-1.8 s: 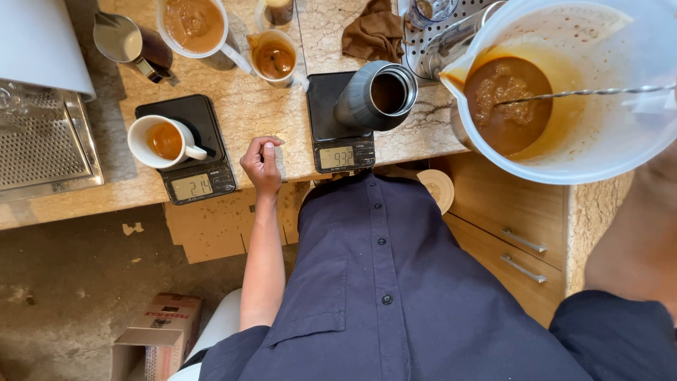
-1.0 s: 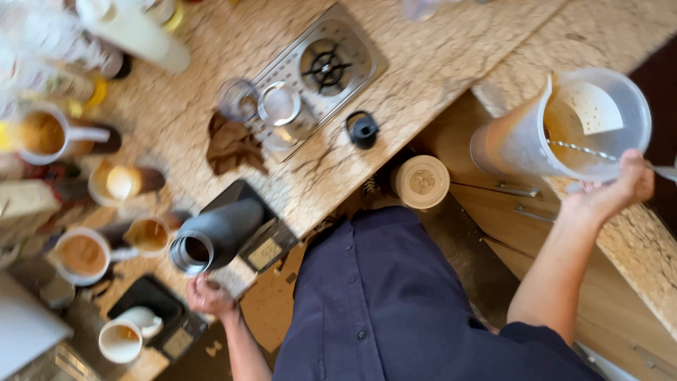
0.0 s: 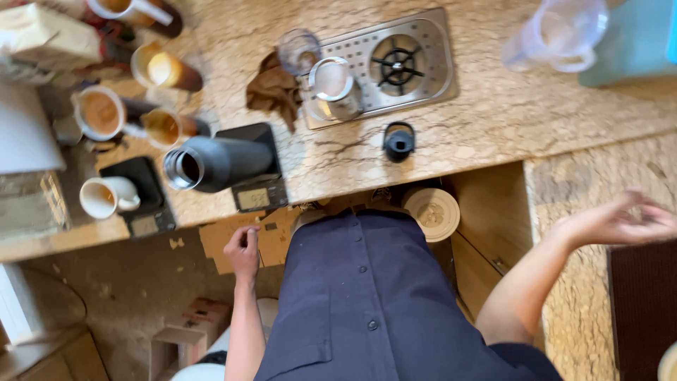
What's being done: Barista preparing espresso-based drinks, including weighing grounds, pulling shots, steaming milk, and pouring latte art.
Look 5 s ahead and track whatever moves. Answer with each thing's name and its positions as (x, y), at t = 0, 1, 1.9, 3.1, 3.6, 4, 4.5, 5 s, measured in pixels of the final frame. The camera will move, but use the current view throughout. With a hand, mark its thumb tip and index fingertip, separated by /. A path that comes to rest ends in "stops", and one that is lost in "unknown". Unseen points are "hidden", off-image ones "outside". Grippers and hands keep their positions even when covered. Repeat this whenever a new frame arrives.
small clear measuring jug of milk: (166, 70) (166, 70) (101, 66) (304, 160) (288, 165) (246, 183) (209, 175) (203, 172)
left hand: (250, 229)/(259, 229) (131, 119)/(105, 105) (115, 77)/(51, 53) (236, 215)/(175, 179) (217, 234)/(219, 226) (203, 205)/(209, 206) (188, 186)/(199, 187) (188, 185)/(198, 188)
right hand: (580, 183)/(584, 192) (276, 202)/(277, 216) (333, 188)/(336, 191) (323, 203)/(318, 195) (303, 180)/(309, 176) (234, 199)/(272, 183) (193, 185)/(228, 172) (185, 180)/(221, 168)

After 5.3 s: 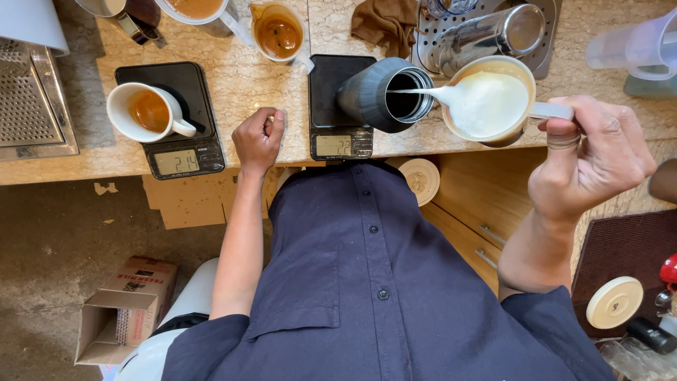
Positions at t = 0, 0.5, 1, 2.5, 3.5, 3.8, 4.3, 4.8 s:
small clear measuring jug of milk: (489, 102) (489, 102) (494, 102) (495, 100) (496, 99) (497, 97) (498, 101) (503, 101)
right hand: (562, 110)/(551, 101) (565, 104)/(554, 100) (571, 101)/(559, 94) (570, 99)/(564, 87) (573, 97)/(565, 84) (574, 97)/(566, 84) (578, 96)/(570, 86) (581, 97)/(575, 85)

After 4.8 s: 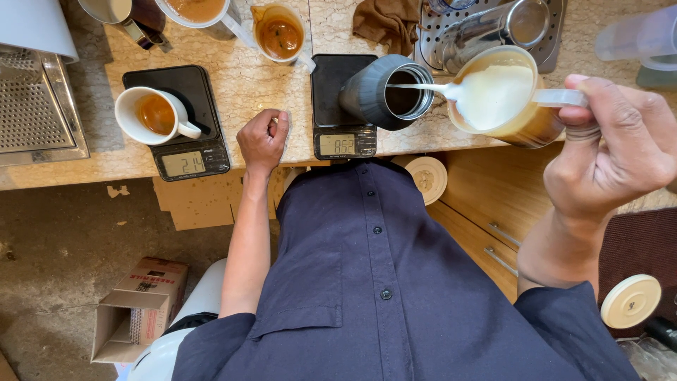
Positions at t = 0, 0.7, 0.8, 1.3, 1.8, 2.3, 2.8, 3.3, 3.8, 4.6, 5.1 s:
right hand: (583, 89)/(576, 77) (593, 88)/(582, 75) (593, 88)/(582, 75) (600, 87)/(585, 76) (599, 88)/(587, 77) (600, 88)/(587, 77) (597, 86)/(585, 74) (590, 82)/(578, 71) stops

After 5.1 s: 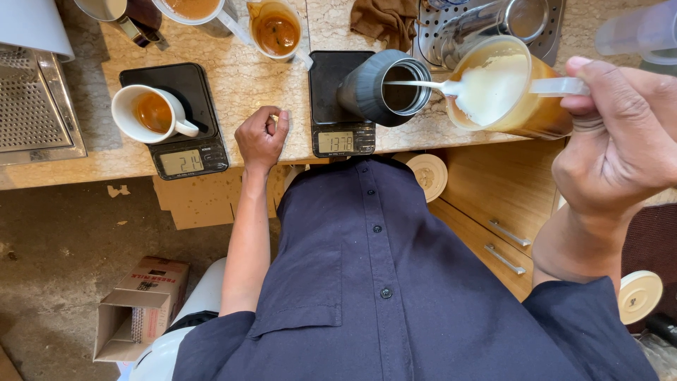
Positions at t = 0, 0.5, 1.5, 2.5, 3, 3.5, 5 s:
small clear measuring jug of milk: (505, 87) (501, 88) (500, 84) outside outside outside outside
dark grey insulated bottle: (383, 88) (383, 88) (383, 88) (383, 88) (383, 88) (383, 88) outside
left hand: (284, 113)/(282, 119) (284, 113)/(282, 119) (284, 112)/(282, 118) (285, 106)/(282, 116) (289, 110)/(278, 119) (287, 109)/(275, 119) outside/(463, 342)
right hand: (591, 72)/(578, 60) (586, 71)/(572, 60) (599, 76)/(588, 61) outside outside (374, 130)/(404, 62) outside/(489, 367)

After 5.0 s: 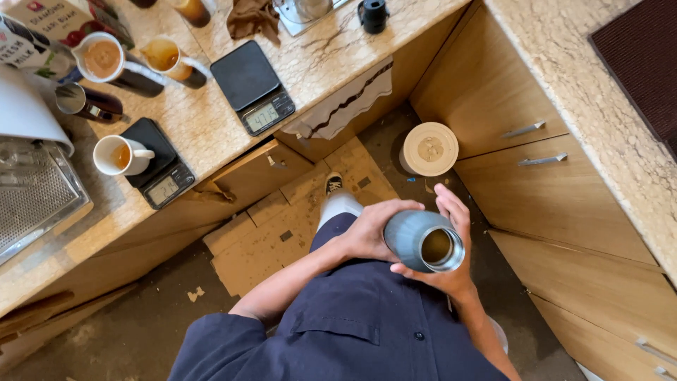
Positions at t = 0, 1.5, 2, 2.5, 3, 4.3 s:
dark grey insulated bottle: (422, 240) outside outside outside hidden hidden
left hand: (413, 260)/(420, 200) outside outside outside unknown
right hand: (389, 260)/(436, 195) (417, 328)/(411, 326) outside outside outside (379, 261)/(381, 247)

